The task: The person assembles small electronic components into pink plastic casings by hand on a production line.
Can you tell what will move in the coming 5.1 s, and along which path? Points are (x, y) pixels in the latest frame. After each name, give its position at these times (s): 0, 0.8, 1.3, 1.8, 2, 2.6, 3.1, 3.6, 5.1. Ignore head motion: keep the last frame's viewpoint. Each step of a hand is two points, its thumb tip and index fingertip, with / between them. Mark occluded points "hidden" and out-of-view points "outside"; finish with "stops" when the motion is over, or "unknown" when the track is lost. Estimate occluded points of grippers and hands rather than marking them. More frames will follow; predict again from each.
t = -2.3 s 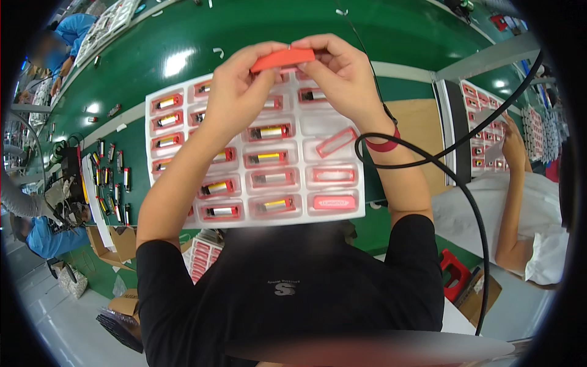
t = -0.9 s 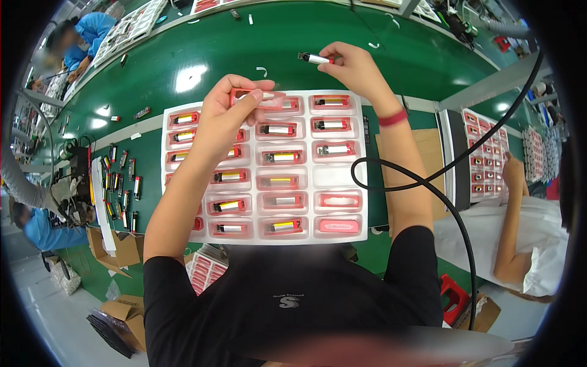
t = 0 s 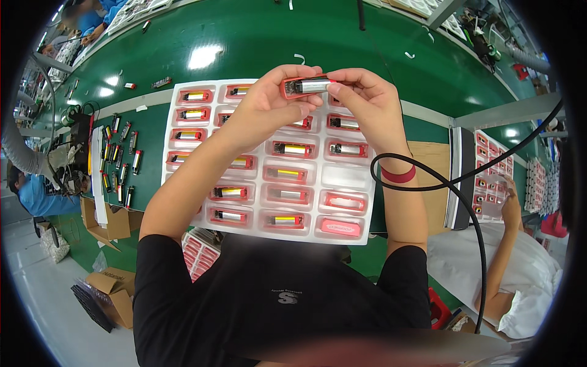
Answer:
pink plastic casing: (305, 86) (310, 86) (314, 84) (303, 129) (307, 128) (353, 148) (345, 173) stops
silver battery module: (310, 86) (311, 85) (314, 89) (304, 125) (308, 122) (353, 147) (344, 173) stops
pink plastic casing: (345, 202) (345, 202) (345, 202) (345, 202) (345, 202) (345, 202) (345, 202) (345, 202) (282, 103)
silver and yellow battery module: (161, 83) (161, 83) (161, 83) (161, 83) (161, 83) (203, 60) (216, 54) (347, 89) (317, 98)
left hand: (307, 108)/(315, 72) (314, 99)/(318, 71) (310, 97)/(315, 64) (288, 129)/(271, 60) (281, 120)/(300, 80) (257, 86)/(265, 62) (217, 63)/(220, 53) (312, 120)/(316, 111) (278, 93)/(299, 87)
right hand: (334, 87)/(329, 76) (331, 86)/(329, 70) (330, 92)/(328, 66) (337, 133)/(335, 131) (337, 129)/(335, 127) (369, 152)/(369, 140) (378, 153)/(374, 139) (361, 80)/(354, 75) (343, 88)/(334, 84)

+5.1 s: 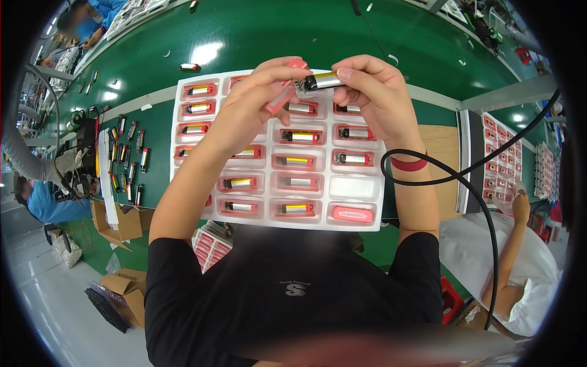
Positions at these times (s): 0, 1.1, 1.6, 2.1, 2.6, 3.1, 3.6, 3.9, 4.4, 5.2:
pink plastic casing: (286, 89) (284, 72) (304, 82) (306, 79) (328, 100) (352, 185) stops
silver and yellow battery module: (321, 82) (313, 77) (303, 82) (306, 83) (333, 138) (352, 185) stops
pink plastic casing: (352, 215) (352, 215) (352, 215) (352, 215) (352, 215) (352, 215) (352, 215) (352, 215) (366, 212) (295, 77)
silver battery module: (189, 67) (189, 67) (189, 67) (189, 67) (189, 67) (235, 54) (367, 112) (380, 137) (407, 131) (311, 80)
left hand: (282, 80)/(302, 73) (281, 72)/(282, 52) (273, 67)/(307, 66) (299, 88)/(309, 71) (307, 113)/(321, 83) (226, 59)/(230, 50) (333, 114)/(345, 100) (348, 129)/(358, 118) (358, 208)/(368, 199) (278, 88)/(298, 66)
right hand: (347, 72)/(337, 68) (343, 76)/(337, 66) (327, 81)/(326, 72) (323, 80)/(317, 64) (348, 109)/(346, 91) (373, 184)/(375, 174) (360, 102)/(353, 98) (367, 132)/(367, 119) (409, 123)/(405, 107) (339, 79)/(340, 67)

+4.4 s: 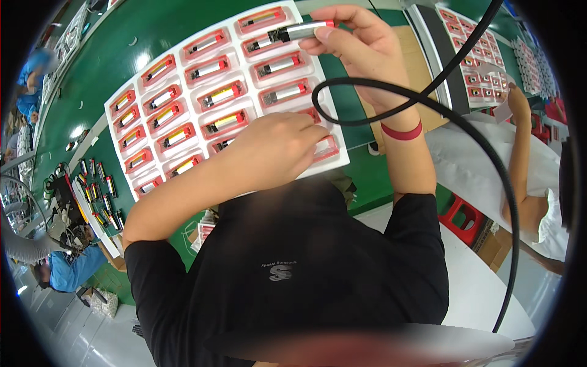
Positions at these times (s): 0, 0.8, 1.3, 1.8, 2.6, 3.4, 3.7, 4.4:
pink casing with battery module: (279, 65) (279, 65) (279, 65) (279, 65) (279, 65) (279, 65) (279, 65) (284, 54)
pink plastic casing: (323, 149) (186, 45) (198, 46) (193, 37) (220, 66) (310, 158) (325, 144) (326, 146)
silver battery module: (301, 32) (162, 45) (177, 50) (183, 43) hidden (310, 162) (325, 144) (326, 146)
white compartment tray: (216, 101) (216, 101) (216, 101) (216, 101) (216, 101) (216, 101) (216, 112) (206, 109)
left hand: (310, 147)/(320, 133) (171, 65)/(183, 34) (184, 74)/(194, 28) (189, 53)/(197, 25) (187, 84)/(191, 58) (117, 162)/(104, 146) (124, 167)/(126, 149) (116, 174)/(106, 141)
right hand: (325, 29)/(314, 14) (215, 22)/(216, 10) (212, 30)/(213, 21) (210, 35)/(207, 20) (237, 68)/(213, 52) (329, 159)/(326, 151) (349, 117)/(352, 90) (339, 76)/(335, 52)

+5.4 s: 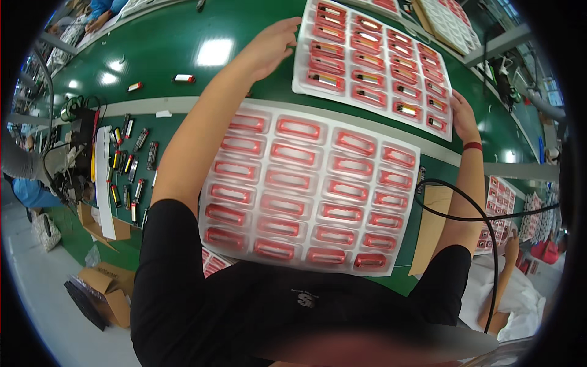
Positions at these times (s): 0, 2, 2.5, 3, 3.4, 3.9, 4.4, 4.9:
white compartment tray: (381, 64) (410, 92) stops
pink plastic casing: hidden (277, 104) (242, 111) (240, 125) (248, 114) (274, 117) stops
silver battery module: hidden (304, 134) (258, 135) (274, 129) (262, 135) (265, 125) (270, 123) (271, 127)
left hand: (293, 38)/(299, 20) (296, 132)/(285, 87) (257, 115)/(251, 92) (235, 100)/(247, 98) (222, 93)/(247, 93) (246, 106)/(274, 101) (252, 108)/(280, 100) (268, 127)/(279, 107)
right hand: (452, 94)/(449, 87) (341, 105)/(325, 86) (296, 124)/(287, 116) (308, 126)/(300, 114) (302, 130)/(299, 116) (299, 113)/(298, 103) (301, 111)/(301, 102) (298, 115)/(300, 92)

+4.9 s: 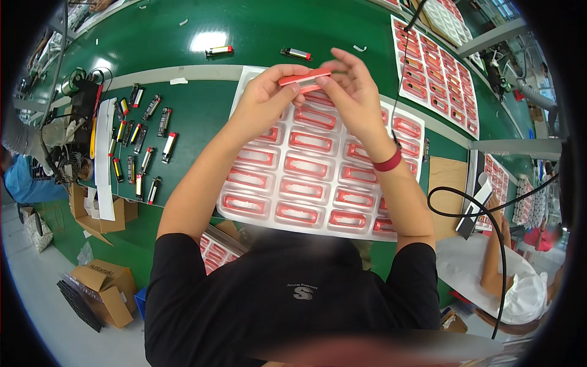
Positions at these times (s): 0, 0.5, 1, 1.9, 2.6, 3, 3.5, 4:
pink plastic casing: (305, 78) (302, 78) (274, 83) hidden hidden hidden hidden hidden
silver battery module: (307, 83) (287, 82) (270, 81) hidden hidden hidden hidden hidden
pink plastic casing: (270, 110) (270, 110) (270, 110) hidden (277, 79) (269, 68) (294, 79) (297, 76)
silver battery module: (296, 53) (296, 53) (315, 56) (311, 98) (320, 73) (307, 76) (296, 80) (299, 83)
left hand: (298, 87)/(306, 72) (277, 81)/(287, 64) (259, 79)/(265, 71) (286, 92)/(293, 81) (280, 91)/(270, 82) (281, 79)/(277, 56) (290, 95)/(300, 64) (291, 82)/(301, 65)
right hand: (326, 79)/(328, 59) (314, 87)/(310, 71) (325, 61)/(324, 45) (311, 104)/(307, 93) (339, 74)/(331, 65) (330, 76)/(324, 67) (319, 75)/(318, 66) (315, 77)/(314, 60)

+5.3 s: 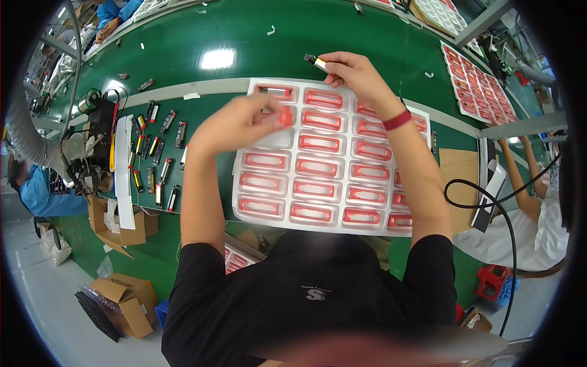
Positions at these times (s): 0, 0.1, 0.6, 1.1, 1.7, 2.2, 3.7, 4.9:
pink plastic casing: (280, 117) (275, 94) (297, 85) (294, 86) (305, 88) (308, 103) (284, 66) (271, 135)
silver and yellow battery module: (317, 63) (316, 69) (300, 85) (292, 85) (299, 91) (306, 96) (282, 68) (270, 135)
black battery module: (146, 84) (146, 84) (146, 84) (146, 84) (146, 84) (146, 84) (146, 84) (262, 102)
left hand: (275, 124)/(278, 112) (268, 100)/(273, 81) (275, 81)/(296, 70) (280, 78)/(299, 72) (293, 94)/(299, 76) (286, 101)/(281, 61) (283, 75)/(287, 57) (271, 102)/(274, 73)
right hand: (328, 64)/(322, 62) (334, 65)/(326, 64) (328, 82)/(322, 74) (315, 85)/(310, 76) (329, 93)/(322, 75) (337, 110)/(330, 98) (296, 80)/(303, 51) (285, 91)/(279, 82)

